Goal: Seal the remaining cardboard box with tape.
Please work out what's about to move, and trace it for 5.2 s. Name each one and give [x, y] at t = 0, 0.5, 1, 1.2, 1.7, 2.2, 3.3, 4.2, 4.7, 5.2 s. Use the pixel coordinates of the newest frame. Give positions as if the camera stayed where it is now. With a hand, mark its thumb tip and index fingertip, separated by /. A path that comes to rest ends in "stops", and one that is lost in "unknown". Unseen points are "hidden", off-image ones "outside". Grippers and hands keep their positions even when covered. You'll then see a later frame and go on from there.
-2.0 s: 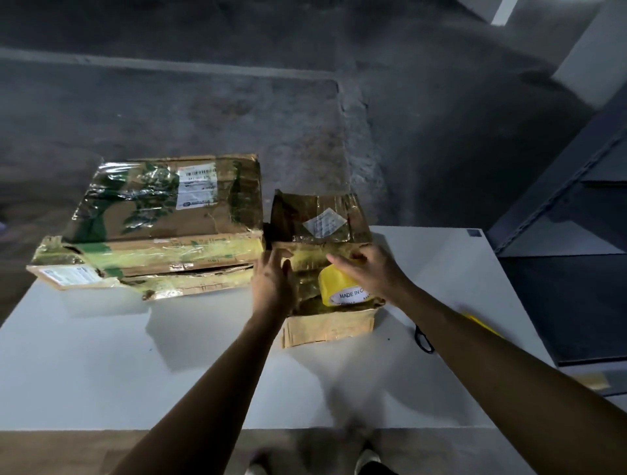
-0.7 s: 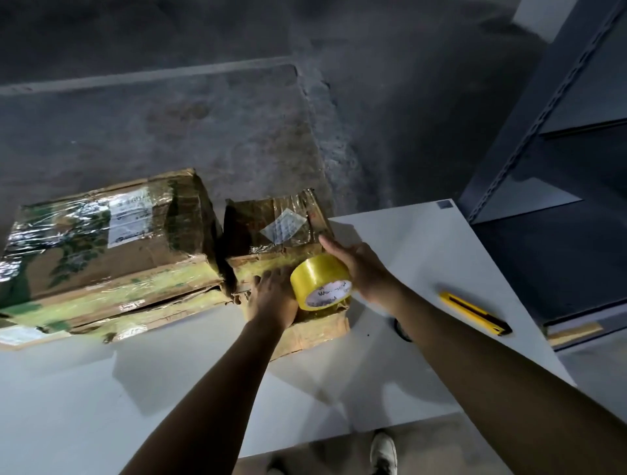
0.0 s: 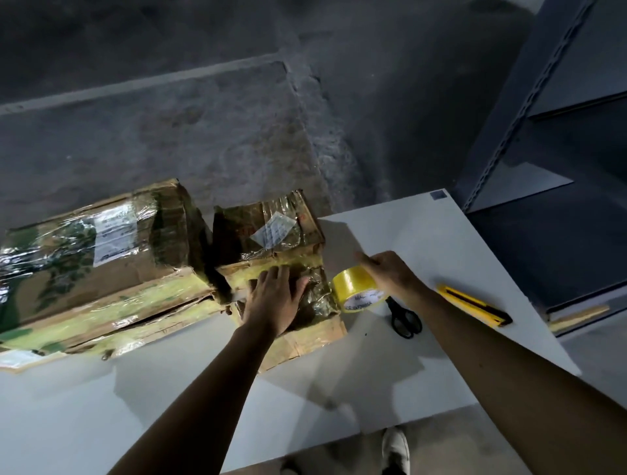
small brown cardboard box: [294, 320] [310, 319] [301, 326] [287, 335] [279, 329] [279, 328] [282, 329] [284, 352] [286, 357] [295, 350]
yellow tape roll: [359, 289] [359, 268] [275, 289] [250, 306] [285, 294] [281, 289] [357, 278] [272, 321] [259, 336] [307, 311]
left hand: [306, 275]/[291, 272] [340, 311]/[329, 252] [290, 334]/[275, 275] [273, 348]/[263, 293] [256, 349]/[230, 274] [288, 343]/[256, 272] [323, 327]/[305, 268] [260, 371]/[244, 302] [269, 381]/[249, 304] [305, 374]/[277, 289]
right hand: [355, 254]/[380, 272] [364, 224]/[375, 247] [263, 246]/[263, 267] [222, 272]/[260, 283] [258, 268]/[279, 281] [262, 242]/[290, 272] [346, 236]/[380, 263] [247, 292]/[273, 305] [238, 299]/[278, 319] [296, 273]/[301, 289]

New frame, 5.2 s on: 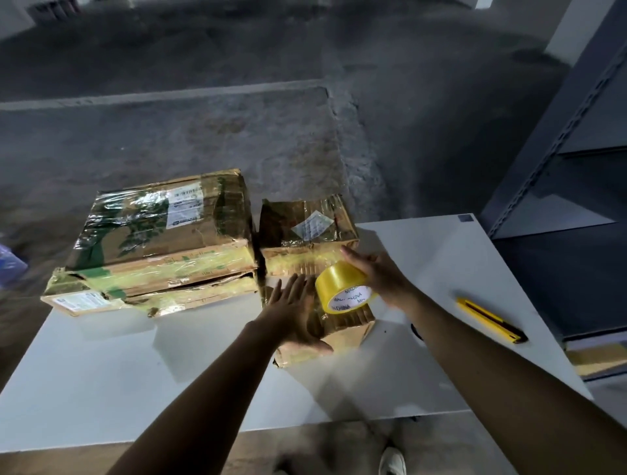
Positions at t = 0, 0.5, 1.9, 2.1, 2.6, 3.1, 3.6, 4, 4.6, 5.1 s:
small brown cardboard box: [325, 325] [325, 315] [323, 310] [313, 312] [311, 302] [313, 308] [313, 306] [314, 308] [326, 305] [316, 339]
yellow tape roll: [344, 288] [382, 272] [315, 270] [292, 280] [353, 265] [349, 267] [371, 266] [372, 288] [342, 262] [286, 308]
left hand: [332, 347]/[315, 271] [330, 337]/[315, 268] [320, 318]/[308, 259] [306, 310]/[294, 274] [299, 306]/[282, 259] [313, 260]/[316, 257] [328, 261]/[304, 262] [348, 268]/[326, 272] [302, 254]/[311, 262] [277, 313]/[277, 298]
right hand: [340, 252]/[339, 270] [357, 241]/[390, 258] [299, 225]/[317, 250] [281, 242]/[299, 264] [330, 227]/[358, 243] [349, 233]/[345, 251] [359, 225]/[367, 258] [384, 256]/[387, 275] [337, 214]/[333, 241] [274, 276]/[297, 299]

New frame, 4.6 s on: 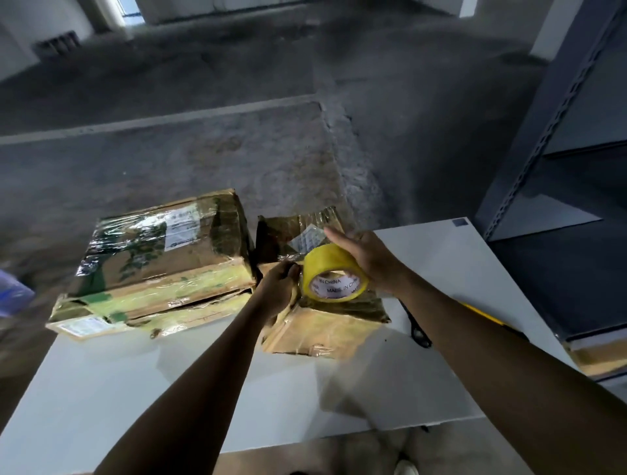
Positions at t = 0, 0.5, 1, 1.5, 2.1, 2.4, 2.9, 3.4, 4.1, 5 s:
small brown cardboard box: [323, 317] [315, 352] [318, 343] [324, 346] [321, 343] [308, 346] [311, 351] [321, 365] stops
yellow tape roll: [333, 274] [286, 322] [348, 305] [339, 308] [366, 301] [352, 302] [364, 297] [377, 313] [374, 300] [366, 289]
black scissors: [416, 328] [416, 328] [416, 328] [416, 328] [416, 328] [416, 328] [416, 328] [416, 328] [415, 315] [425, 324]
left hand: [296, 268]/[305, 276] [275, 328]/[275, 313] [274, 310]/[277, 321] [318, 310]/[319, 296] [322, 299]/[303, 312] [313, 294]/[309, 295] [333, 291]/[322, 308] [361, 285]/[354, 289] [372, 283]/[366, 290] [360, 281]/[355, 297]
right hand: [325, 228]/[324, 254] [268, 292]/[293, 313] [311, 279]/[338, 290] [331, 274]/[349, 302] [350, 265]/[376, 287] [344, 264]/[347, 286] [350, 254]/[370, 279] [364, 281]/[397, 294] [419, 323]/[426, 313] [411, 335]/[418, 343]

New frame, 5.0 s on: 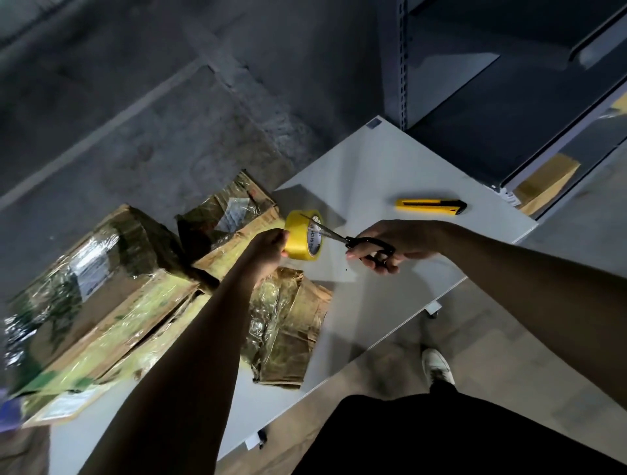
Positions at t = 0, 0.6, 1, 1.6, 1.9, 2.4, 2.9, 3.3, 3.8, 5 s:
small brown cardboard box: [282, 326] [282, 326] [282, 326] [282, 326] [282, 326] [282, 326] [295, 335] [280, 302] [266, 302] [270, 299]
yellow tape roll: [304, 235] [308, 228] [310, 230] [301, 227] [311, 226] [337, 232] stops
black scissors: [353, 242] [340, 264] [332, 263] [345, 249] [350, 247] [365, 251] stops
left hand: [287, 232]/[291, 248] [289, 229]/[290, 249] [290, 230]/[291, 250] [287, 232]/[294, 243] [302, 228]/[302, 237] [309, 225]/[312, 230] [254, 259]/[257, 253] [238, 278]/[227, 277] [249, 277]/[245, 301] [231, 292]/[238, 313]
right hand: [348, 258]/[358, 262] [332, 275]/[344, 282] [324, 275]/[335, 283] [346, 266]/[360, 261] [361, 252]/[365, 252] [344, 231]/[348, 237] [281, 292]/[304, 283] [282, 251]/[296, 253] [244, 286]/[282, 261] [264, 271]/[290, 277]

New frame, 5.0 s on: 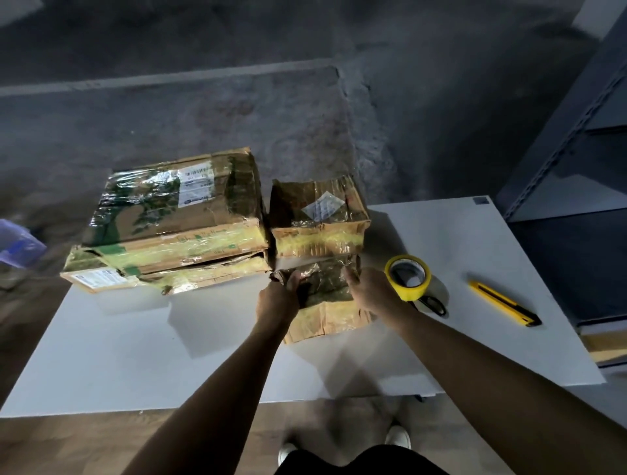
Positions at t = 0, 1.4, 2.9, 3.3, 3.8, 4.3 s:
small brown cardboard box: [323, 298] [332, 281] [326, 289] [324, 288] [328, 291] [318, 196]
left hand: [300, 273]/[290, 293] [325, 257]/[303, 273] [301, 274]/[274, 271] [313, 278]/[300, 293] [303, 270]/[291, 287] [297, 175]/[278, 185]
right hand: [336, 272]/[354, 290] [331, 263]/[344, 268] [347, 264]/[367, 269] [332, 271]/[365, 264] [345, 269]/[370, 270] [369, 163]/[385, 185]

